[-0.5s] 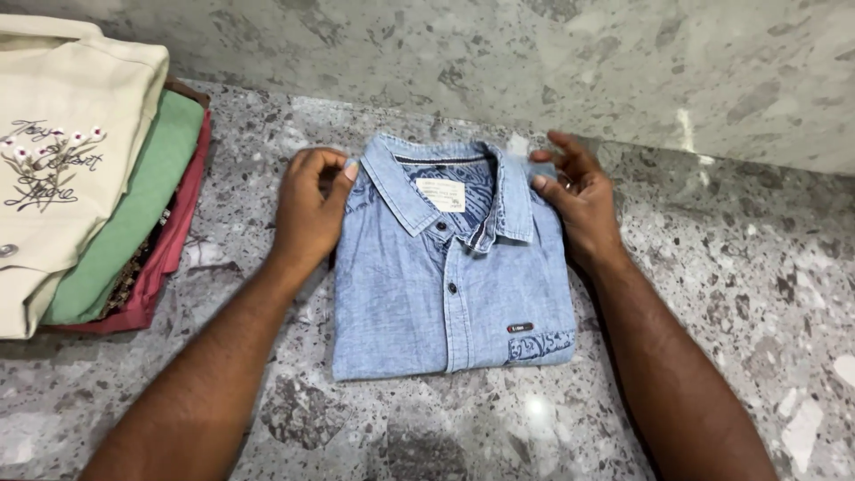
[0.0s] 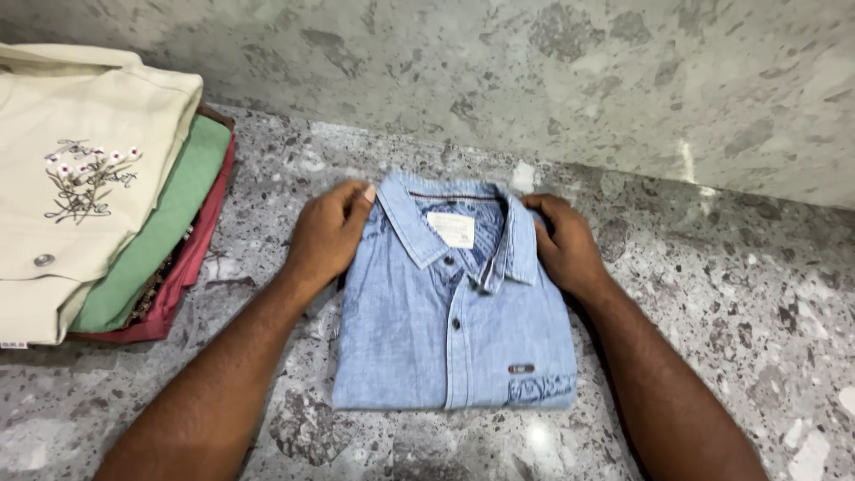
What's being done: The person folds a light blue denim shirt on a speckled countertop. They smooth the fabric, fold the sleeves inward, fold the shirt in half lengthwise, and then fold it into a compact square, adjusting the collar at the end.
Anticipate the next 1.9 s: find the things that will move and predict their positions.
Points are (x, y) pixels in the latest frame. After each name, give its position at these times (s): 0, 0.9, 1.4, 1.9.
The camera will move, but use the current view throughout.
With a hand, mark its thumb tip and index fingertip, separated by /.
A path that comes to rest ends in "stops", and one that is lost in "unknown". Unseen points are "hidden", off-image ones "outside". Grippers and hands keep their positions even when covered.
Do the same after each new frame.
left hand: (373, 193)/(367, 193) (442, 286)/(414, 213) (478, 330)/(466, 243) (446, 302)/(424, 231)
right hand: (528, 220)/(525, 202) (516, 235)/(513, 196) (489, 248)/(492, 239) (442, 313)/(476, 244)

